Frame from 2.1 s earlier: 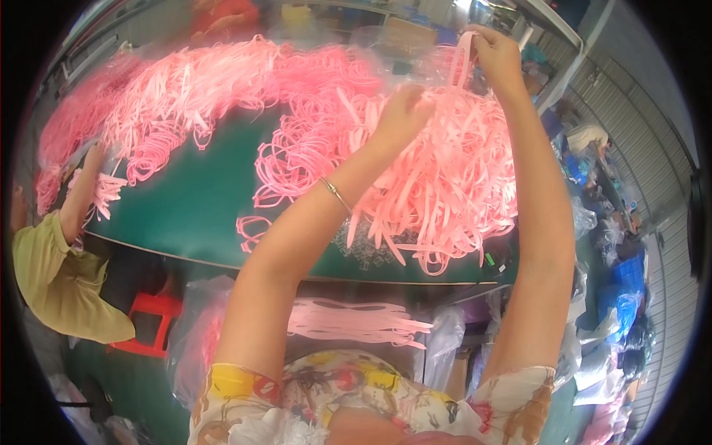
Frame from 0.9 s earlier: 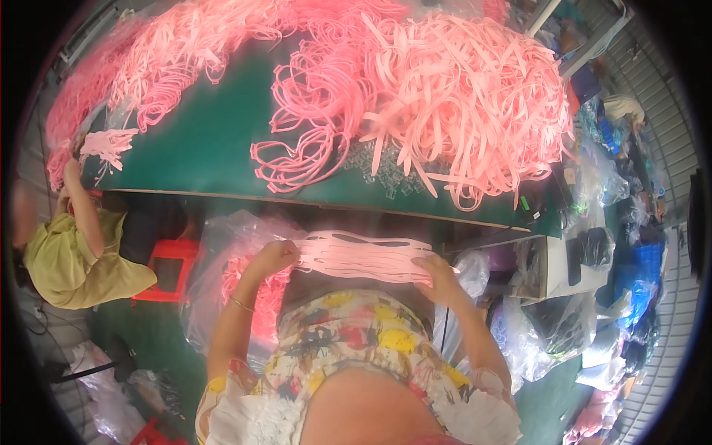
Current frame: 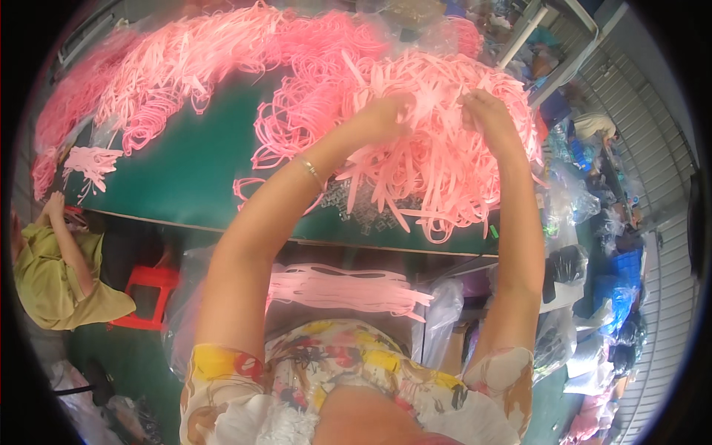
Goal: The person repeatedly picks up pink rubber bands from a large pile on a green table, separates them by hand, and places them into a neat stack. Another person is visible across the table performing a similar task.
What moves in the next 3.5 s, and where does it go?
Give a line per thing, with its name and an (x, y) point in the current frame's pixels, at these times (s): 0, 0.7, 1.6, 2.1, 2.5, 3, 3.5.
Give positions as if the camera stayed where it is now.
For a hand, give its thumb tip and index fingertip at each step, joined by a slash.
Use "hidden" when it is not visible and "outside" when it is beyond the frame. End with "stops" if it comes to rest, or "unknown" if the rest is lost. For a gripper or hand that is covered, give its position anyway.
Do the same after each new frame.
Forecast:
pink rubber band: hidden (504, 40) outside (365, 160) (339, 292) hidden hidden
left hand: (407, 124)/(411, 107) (505, 33)/(512, 48) outside (230, 127)/(252, 110) (269, 276)/(273, 272) (251, 276)/(244, 268) (378, 233)/(382, 226)
right hand: (466, 95)/(461, 104) (565, 64)/(537, 57) (449, 63)/(432, 47) (497, 208)/(491, 206) (415, 295)/(415, 296) (424, 256)/(425, 251) (420, 123)/(419, 124)

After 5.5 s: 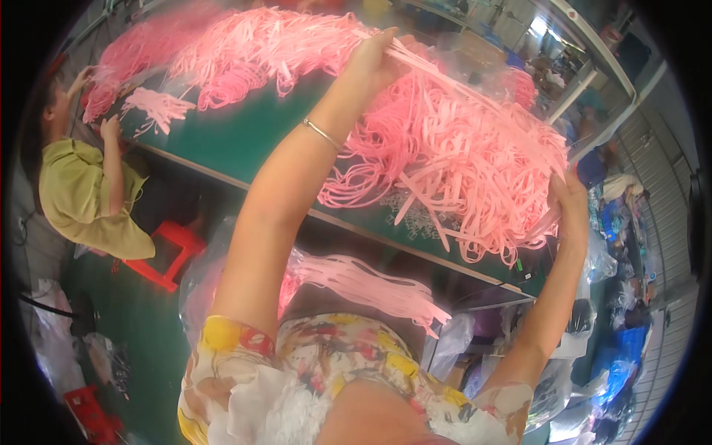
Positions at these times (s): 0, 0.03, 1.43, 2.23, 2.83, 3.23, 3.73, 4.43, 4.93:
pink rubber band: (478, 100) (474, 98) (292, 137) (300, 81) (319, 135) (359, 284) hidden hidden hidden
pink rubber band: (478, 102) (474, 100) (294, 140) (294, 136) (294, 136) (294, 136) (294, 136) (307, 123) (298, 60)
pink rubber band: (478, 102) (473, 100) (284, 140) (239, 134) stops
left hand: (393, 29)/(400, 29) (388, 29)/(396, 29) (255, 118)/(243, 125) (269, 104)/(271, 97) (232, 119)/(239, 103) (299, 279)/(300, 266) (269, 176)/(269, 165) (292, 100)/(297, 94) (262, 50)/(271, 45)
right hand: (552, 171)/(546, 177) (550, 169)/(543, 173) (308, 108)/(312, 103) (330, 72)/(321, 51) (426, 154)/(415, 138) (431, 300)/(428, 294) (419, 303)/(419, 289) (337, 133)/(335, 118) (325, 59)/(321, 67)

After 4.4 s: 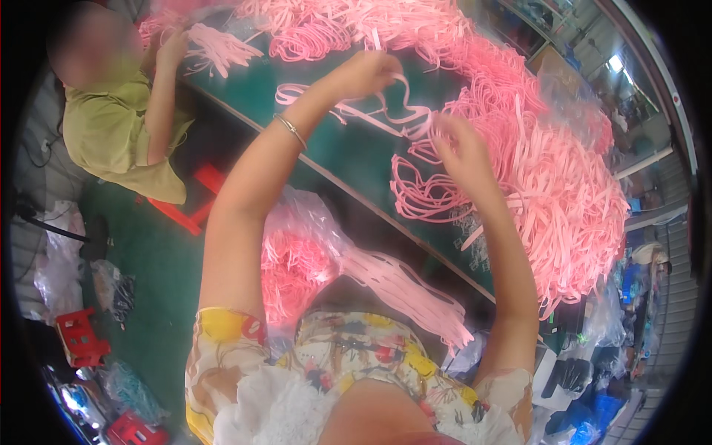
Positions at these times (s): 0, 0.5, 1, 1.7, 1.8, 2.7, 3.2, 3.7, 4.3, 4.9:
pink rubber band: (403, 111) (421, 42) (407, 139) (403, 294) (400, 293) hidden hidden hidden hidden hidden
pink rubber band: (334, 107) (334, 107) (334, 107) (334, 107) (334, 107) (324, 50) (332, 79) (420, 203) (455, 302) (414, 295)
left hand: (390, 79)/(397, 74) (384, 15)/(393, 12) (309, 122)/(333, 105) (341, 269)/(349, 260) (343, 257)/(350, 246) outside outside (453, 199)/(452, 174) (373, 271)/(384, 265) (357, 263)/(363, 251)
right hand: (438, 138)/(439, 120) (451, 52)/(443, 58) (506, 170)/(501, 165) (459, 341)/(459, 337) (448, 346)/(451, 335) (418, 257)/(416, 240) (307, 208)/(295, 184) (507, 152)/(489, 137) (538, 327)/(536, 322) (502, 307)/(504, 302)

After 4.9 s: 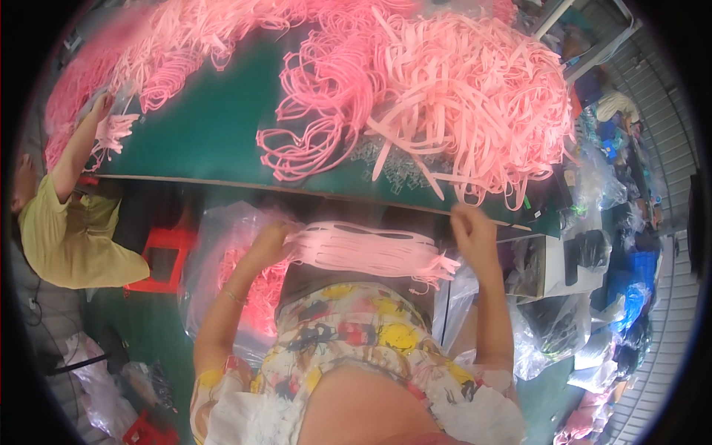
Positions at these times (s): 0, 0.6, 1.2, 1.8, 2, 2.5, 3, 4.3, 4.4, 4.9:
pink rubber band: hidden (477, 60) (561, 76) (624, 124) (627, 124) (631, 84) (490, 40) hidden hidden hidden
pink rubber band: hidden hidden hidden hidden hidden hidden hidden hidden (453, 71) (506, 21)
left hand: (296, 244)/(297, 231) (368, 131)/(374, 123) (537, 97)/(535, 89) (563, 133)/(571, 120) (589, 146)/(595, 126) (629, 92)/(622, 77) outside (264, 216)/(268, 212) (279, 213)/(283, 209) (452, 59)/(447, 32)
right hand: (456, 218)/(457, 211) (479, 56)/(476, 57) (588, 36)/(571, 27) (669, 113)/(667, 105) (671, 107)/(666, 100) (636, 60)/(618, 37) (519, 122)/(510, 126) (453, 84)/(463, 82) (443, 73)/(452, 73) (556, 15)/(545, 11)

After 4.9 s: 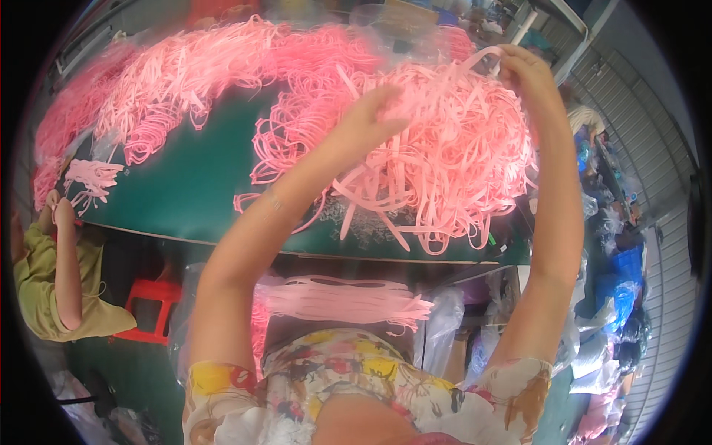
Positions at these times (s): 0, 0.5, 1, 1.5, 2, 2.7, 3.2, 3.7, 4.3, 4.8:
pink rubber band: (456, 71) (522, 117) (566, 136) (524, 113) (364, 168) (341, 301) hidden hidden hidden hidden
pink rubber band: hidden hidden hidden hidden hidden hidden (458, 90) (462, 71) (481, 127) (427, 203)
left hand: (405, 120)/(401, 92) (459, 130)/(457, 123) (553, 138)/(561, 120) (555, 80)/(547, 77) (221, 114)/(228, 96) (262, 307)/(261, 310) (212, 278)/(213, 280) (302, 204)/(303, 193) (473, 172)/(468, 122) (378, 200)/(383, 201)
right hand: (503, 56)/(493, 53) (583, 131)/(572, 121) (601, 138)/(591, 125) (471, 144)/(478, 121) (474, 229)/(463, 230) (411, 322)/(414, 321) (452, 98)/(454, 93) (466, 75)/(464, 76) (490, 119)/(486, 121) (478, 226)/(472, 210)

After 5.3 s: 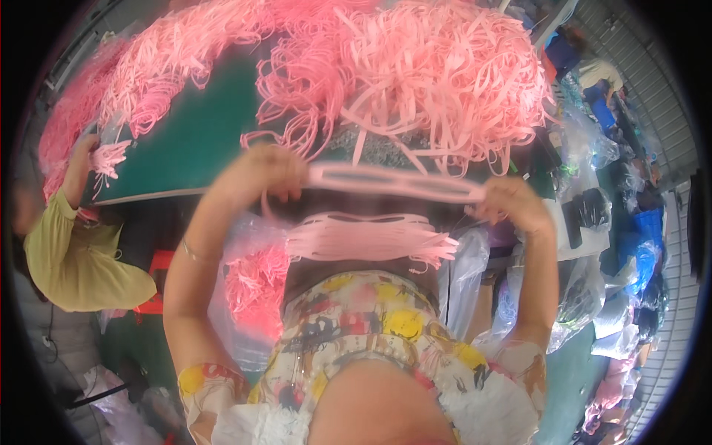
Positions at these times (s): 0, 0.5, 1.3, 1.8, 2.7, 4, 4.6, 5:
pink rubber band: (392, 182) (364, 245) hidden hidden hidden hidden hidden hidden
pink rubber band: hidden hidden (509, 70) (487, 50) (508, 44) (377, 238) hidden hidden
left hand: (303, 170)/(303, 177) (290, 255)/(286, 251) (373, 161)/(376, 156) (498, 46)/(498, 39) (486, 65)/(481, 32) (300, 241)/(300, 235) (297, 241)/(292, 227) (360, 197)/(366, 182)
right hand: (486, 194)/(482, 202) (433, 254)/(438, 250) (501, 46)/(493, 45) (495, 31)/(489, 31) (521, 23)/(513, 17) (454, 243)/(452, 237) (500, 120)/(505, 120) (518, 71)/(509, 70)

